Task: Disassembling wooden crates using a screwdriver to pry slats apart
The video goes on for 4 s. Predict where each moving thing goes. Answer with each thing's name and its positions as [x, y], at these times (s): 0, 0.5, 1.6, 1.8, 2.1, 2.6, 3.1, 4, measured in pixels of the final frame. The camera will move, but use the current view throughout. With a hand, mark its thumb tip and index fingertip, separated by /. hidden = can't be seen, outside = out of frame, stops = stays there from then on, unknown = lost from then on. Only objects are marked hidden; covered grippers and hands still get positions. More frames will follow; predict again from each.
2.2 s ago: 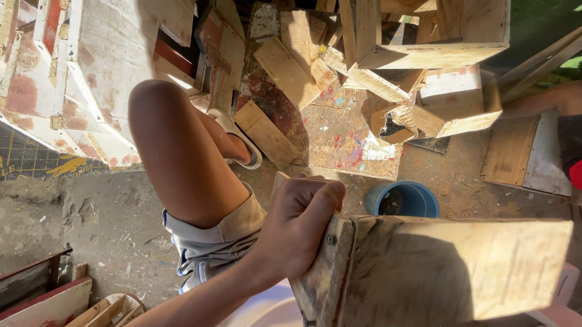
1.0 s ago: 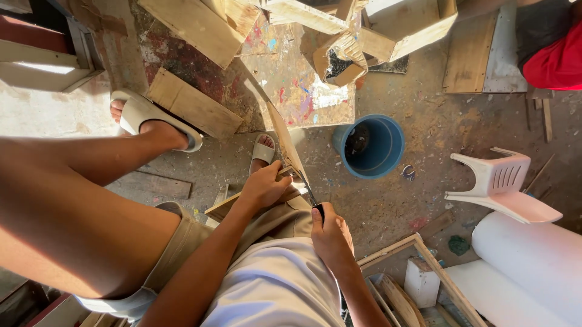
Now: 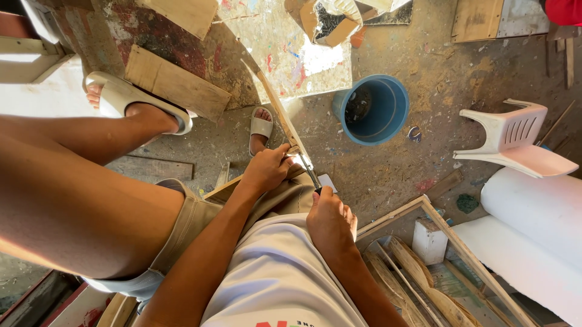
L-shaped joined wooden boards: [287, 129] [288, 128] [229, 62] [144, 9] outside outside [257, 114] [235, 111]
black-handled screwdriver: [316, 184] [310, 177] [281, 185] [276, 185] [264, 228] [311, 217] [288, 187] [252, 136]
left hand: [291, 159]/[290, 151] [294, 153]/[288, 145] [220, 76]/[226, 87] [148, 53]/[181, 57] outside outside [221, 93]/[262, 87] [241, 129]/[255, 134]
right hand: [317, 195]/[322, 202] [309, 182]/[314, 191] [279, 197]/[288, 188] [277, 197]/[281, 180] [264, 238]/[263, 223] [307, 228]/[307, 213] [286, 195]/[286, 174] [255, 149]/[252, 129]

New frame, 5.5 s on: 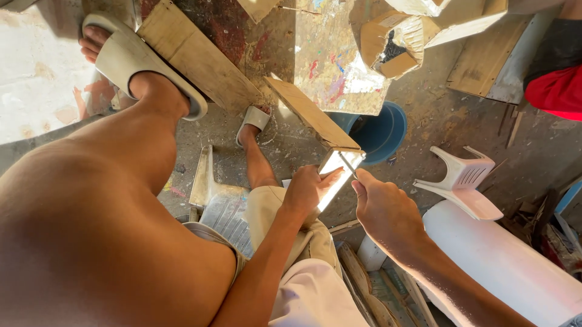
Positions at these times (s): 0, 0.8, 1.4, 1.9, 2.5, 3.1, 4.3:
L-shaped joined wooden boards: [327, 136] [332, 131] [329, 133] [324, 136] [317, 130] [328, 136] [324, 132]
black-handled screwdriver: [354, 174] [365, 181] [363, 178] [345, 170] [339, 187] [359, 184] [355, 186]
left hand: [338, 173]/[327, 184] [343, 167]/[319, 181] [340, 173]/[313, 186] [329, 182]/[334, 176] [321, 172]/[307, 183] [342, 172]/[335, 177] [324, 175]/[331, 174]
right hand: [356, 186]/[357, 182] [369, 170]/[353, 174] [356, 183]/[374, 193] [350, 172]/[362, 200] [341, 176]/[334, 194] [355, 189]/[373, 202] [353, 191]/[356, 197]

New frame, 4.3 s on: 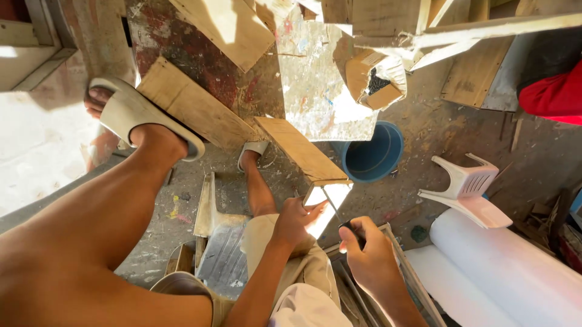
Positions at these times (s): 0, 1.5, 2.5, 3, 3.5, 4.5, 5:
black-handled screwdriver: [344, 223] [342, 216] [343, 225] [353, 219] [356, 219] [341, 207] [337, 206]
left hand: [317, 208]/[323, 207] [322, 204]/[323, 204] [325, 206]/[310, 218] [334, 202]/[328, 212] [336, 203]/[324, 214] [329, 203]/[329, 202] [331, 204]/[322, 210]
right hand: [341, 229]/[345, 235] [339, 223]/[354, 236] [348, 214]/[346, 235] [348, 228]/[363, 239] [354, 225]/[369, 237] [342, 210]/[353, 232] [338, 205]/[343, 233]

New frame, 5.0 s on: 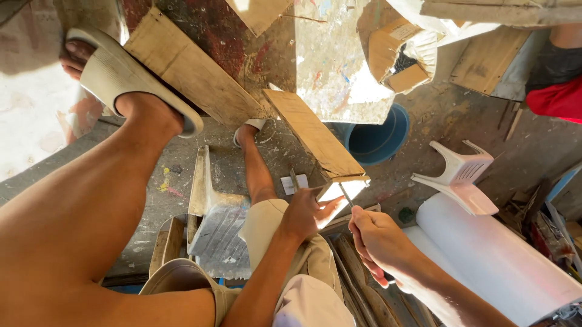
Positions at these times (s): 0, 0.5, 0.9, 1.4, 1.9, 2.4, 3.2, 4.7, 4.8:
L-shaped joined wooden boards: [331, 156] [342, 157] [338, 159] [334, 161] [335, 160] [330, 160] [315, 166] [417, 322] [405, 287]
black-handled screwdriver: [353, 208] [383, 216] [377, 216] [365, 223] [367, 220] [353, 209] [363, 271] outside outside
left hand: [341, 199]/[329, 204] [350, 197]/[342, 203] [347, 200]/[343, 199] [339, 202]/[336, 208] [340, 202]/[338, 206] [338, 202]/[335, 204] [330, 206]/[286, 167] outside outside
right hand: [353, 206]/[359, 238] [382, 226]/[391, 222] [376, 224]/[387, 232] [361, 230]/[373, 244] [363, 222]/[374, 242] [355, 212]/[362, 241] [373, 252]/[352, 278] outside outside/[429, 324]

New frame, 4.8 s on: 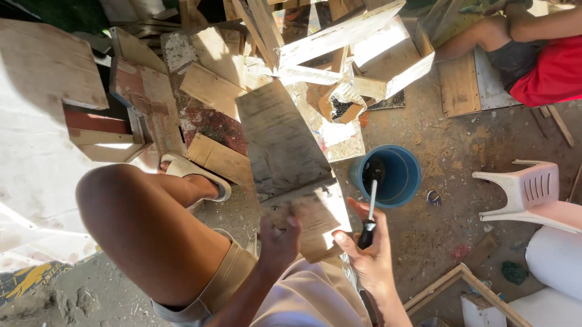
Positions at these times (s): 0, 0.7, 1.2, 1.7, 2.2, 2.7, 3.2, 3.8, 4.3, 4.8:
L-shaped joined wooden boards: [293, 168] [290, 188] [291, 183] [294, 184] [297, 184] [299, 183] [301, 182] [303, 176] stops
black-handled screwdriver: [370, 218] [341, 202] [331, 212] [323, 219] [335, 212] [322, 203] [325, 195] [323, 187] [325, 187] [329, 191]
left hand: [295, 212]/[289, 235] [258, 184]/[270, 190] [269, 159]/[274, 168] [282, 160]/[286, 171] [293, 153]/[280, 169] [295, 155]/[290, 168] [295, 156]/[292, 167] [300, 154]/[293, 166] stops
right hand: [339, 232]/[352, 213] [326, 207]/[334, 211] [320, 216]/[325, 220] [311, 223]/[318, 227] [335, 214]/[328, 222] [321, 204]/[321, 202] [324, 202]/[331, 199] [322, 196]/[328, 203] [326, 187]/[325, 205] [329, 180]/[318, 188]

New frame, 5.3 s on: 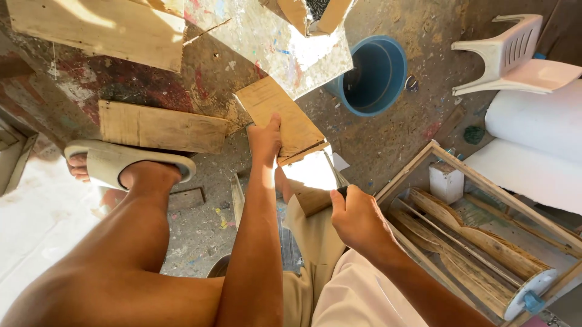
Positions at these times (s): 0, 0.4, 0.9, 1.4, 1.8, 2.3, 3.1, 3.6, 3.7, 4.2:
black-handled screwdriver: [339, 184] [341, 193] [347, 177] [349, 177] [346, 177] [343, 174] [340, 182] [349, 175] [346, 177] [340, 183]
left hand: [281, 114]/[267, 125] [285, 114]/[269, 128] [277, 110]/[269, 124] [273, 110]/[268, 120] [281, 109]/[271, 123] [280, 112]/[271, 123] [283, 107]/[279, 120] [276, 107]/[277, 121] [278, 110]/[280, 123] [275, 107]/[269, 118]
right hand: [337, 191]/[346, 209] [308, 195]/[335, 208] [342, 187]/[342, 192] [350, 188]/[363, 188] [348, 182]/[355, 192] [346, 176]/[350, 199] [349, 177]/[343, 189] [345, 182]/[354, 198] [344, 183]/[356, 199] [344, 165]/[335, 192]

